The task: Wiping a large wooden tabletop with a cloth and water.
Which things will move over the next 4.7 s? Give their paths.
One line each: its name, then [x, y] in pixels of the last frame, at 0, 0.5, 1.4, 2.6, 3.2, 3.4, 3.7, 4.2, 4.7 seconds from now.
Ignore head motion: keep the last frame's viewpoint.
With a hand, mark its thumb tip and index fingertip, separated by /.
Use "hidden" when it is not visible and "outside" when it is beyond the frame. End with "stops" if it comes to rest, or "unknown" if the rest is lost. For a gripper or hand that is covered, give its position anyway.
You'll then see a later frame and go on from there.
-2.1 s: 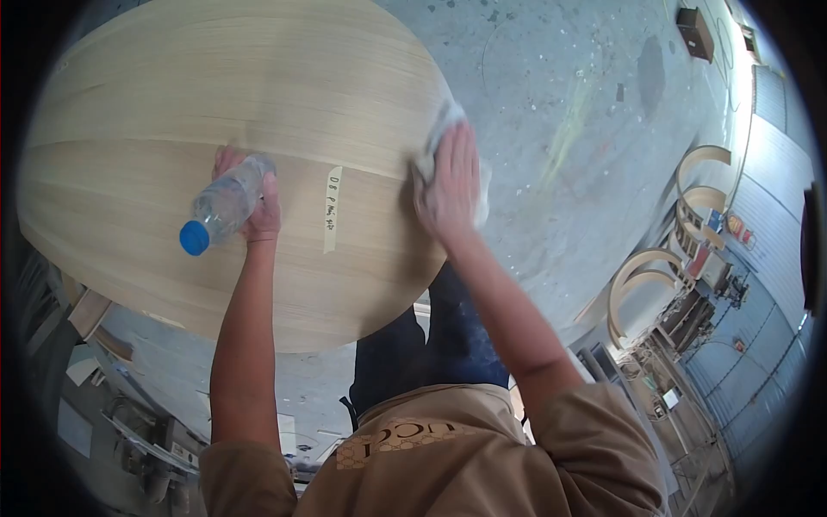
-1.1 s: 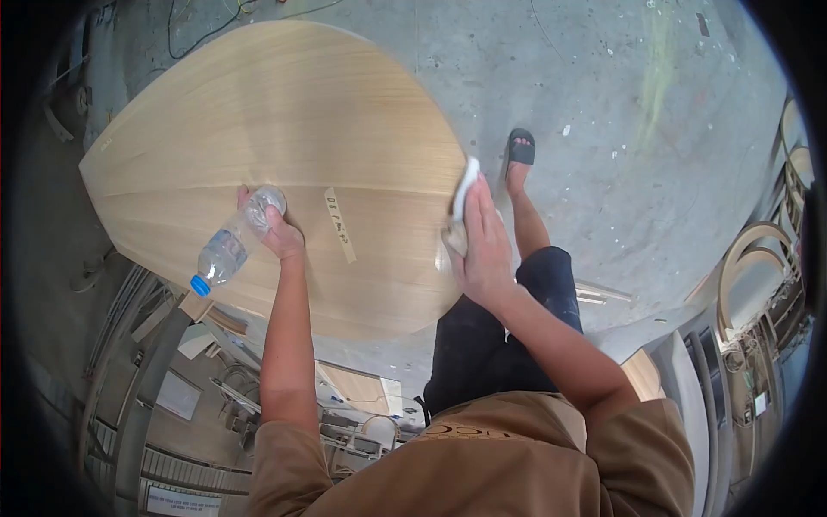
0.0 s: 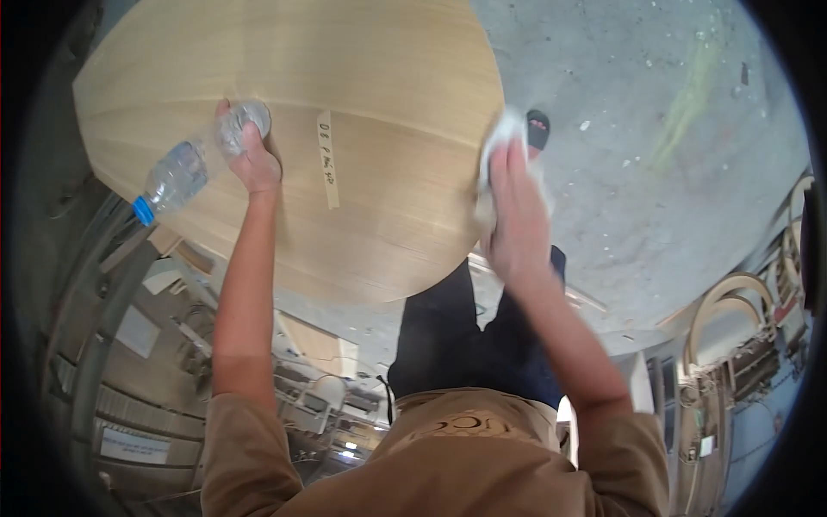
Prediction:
clear plastic bottle with blue cap: [198, 160] [222, 141] [225, 141] [256, 136] [257, 143] [272, 135] [265, 133] [265, 127] [262, 147]
white cloth: [507, 168] [491, 183] [511, 116] outside outside [505, 109] outside outside [468, 117]
left hand: [247, 119]/[224, 103] [273, 110]/[238, 94] [277, 113]/[247, 95] [295, 110]/[260, 98] [292, 113]/[257, 102] [299, 107]/[267, 97] [297, 111]/[266, 97] [299, 107]/[266, 92] [296, 122]/[266, 109]
right hand: [488, 197]/[499, 138] [475, 208]/[493, 154] [489, 161]/[511, 96] outside outside [467, 122]/[510, 65] outside [374, 13]/outside [409, 126]/[432, 67]

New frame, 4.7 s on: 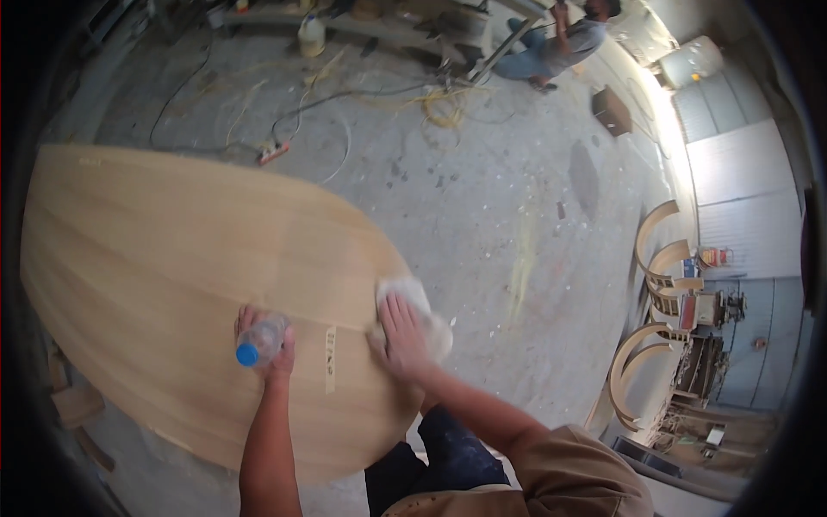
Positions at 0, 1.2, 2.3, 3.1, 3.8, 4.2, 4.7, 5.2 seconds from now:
clear plastic bottle with blue cap: [262, 339] [255, 324] [287, 361] [308, 348] [305, 342] [286, 351] [248, 341] [282, 328]
white cloth: [410, 319] [425, 393] [313, 183] [329, 196] [308, 165] [399, 245] [388, 231] [463, 397]
right hand: [374, 329]/[387, 293] [408, 391]/[435, 365] [287, 209]/[278, 172] [309, 228]/[294, 192] [282, 197]/[274, 162] [381, 253]/[391, 214] [354, 237]/[354, 198] [460, 367]/[445, 359]

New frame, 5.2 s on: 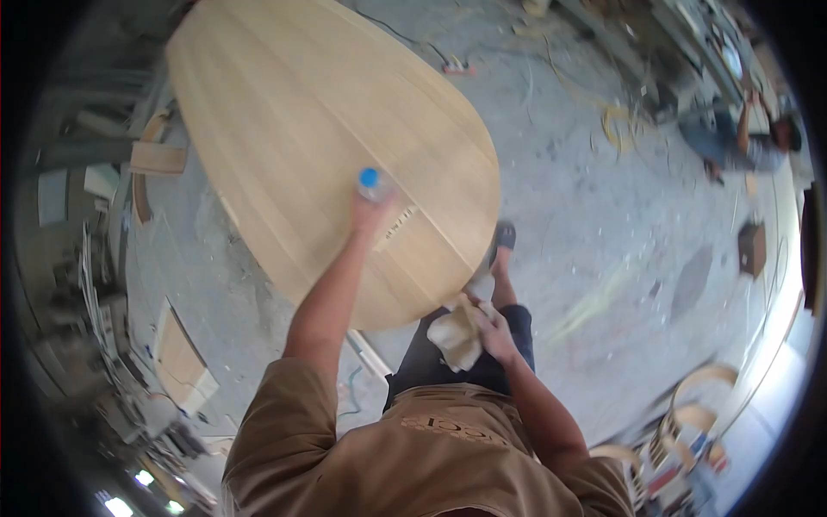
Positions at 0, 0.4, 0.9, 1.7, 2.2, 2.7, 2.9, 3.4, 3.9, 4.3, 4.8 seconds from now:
clear plastic bottle with blue cap: [375, 189] [411, 283] [458, 260] [651, 215] [640, 226] [632, 218] [629, 219] [519, 175] [326, 108] [321, 120] [343, 119]
white cloth: [456, 336] [558, 281] [613, 228] [663, 217] [657, 228] [655, 222] [653, 225] [627, 199] [452, 92] [456, 109] [458, 108]
left hand: [395, 190]/[380, 181] [429, 288]/[411, 269] [485, 272]/[461, 255] [663, 254]/[626, 205] [647, 260]/[614, 224] [639, 253]/[603, 225] [639, 258]/[600, 227] [537, 179]/[519, 169] [350, 97]/[325, 107] [349, 103]/[336, 106] [363, 102]/[340, 104]
right hand: [473, 310]/[469, 299] [592, 252]/[571, 234] [640, 192]/[615, 181] [688, 186]/[661, 172] [678, 193]/[653, 182] [675, 187]/[649, 175] [672, 188]/[645, 177] [646, 157]/[620, 158] [465, 105]/[456, 89] [456, 128]/[439, 102] [454, 129]/[444, 98]

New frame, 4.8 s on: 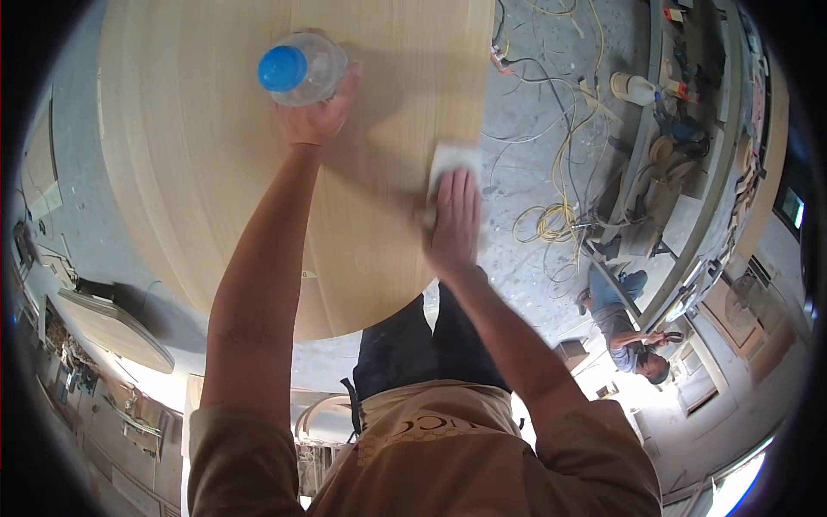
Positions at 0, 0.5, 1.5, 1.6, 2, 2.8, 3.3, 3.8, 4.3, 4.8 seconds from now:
clear plastic bottle with blue cap: [306, 70] [306, 77] [268, 94] [267, 99] [287, 111] [346, 125] outside hidden hidden hidden
white cloth: [454, 187] [455, 231] [475, 1] outside [457, 92] hidden outside hidden hidden hidden
left hand: [356, 66]/[323, 39] [365, 69]/[342, 41] [329, 75]/[306, 46] [326, 78]/[304, 50] [350, 79]/[314, 51] [380, 100]/[334, 76] outside unknown
right hand: [425, 202]/[454, 160] [420, 244]/[446, 205] [429, 9]/outside [425, 22]/outside [430, 121]/[446, 68] unknown

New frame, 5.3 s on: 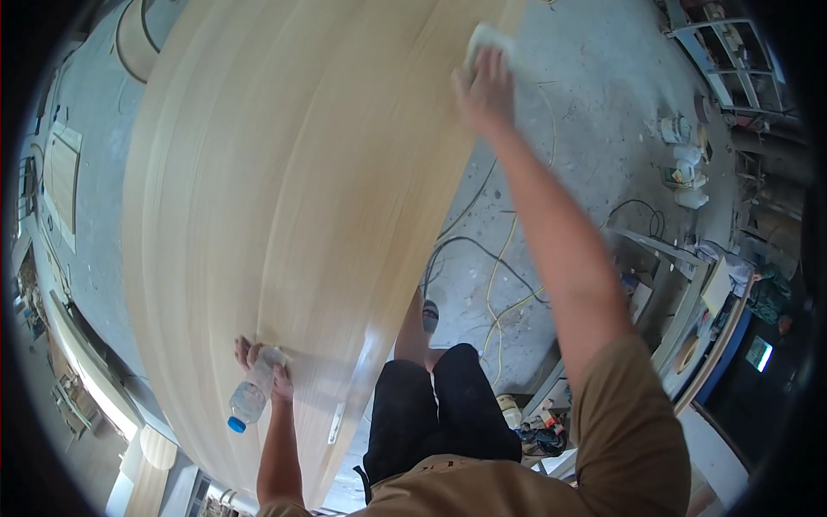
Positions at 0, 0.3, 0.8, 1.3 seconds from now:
clear plastic bottle with blue cap: [255, 388] [224, 291] [252, 209] [263, 216]
white cloth: [488, 54] [459, 112] [478, 31] [494, 18]
left hand: [275, 361]/[255, 343] [259, 259]/[241, 241] [289, 180]/[265, 172] [303, 179]/[276, 176]
right hand: [449, 79]/[481, 52] [425, 137]/[455, 96] [454, 50]/[471, 20] [484, 36]/[500, 9]

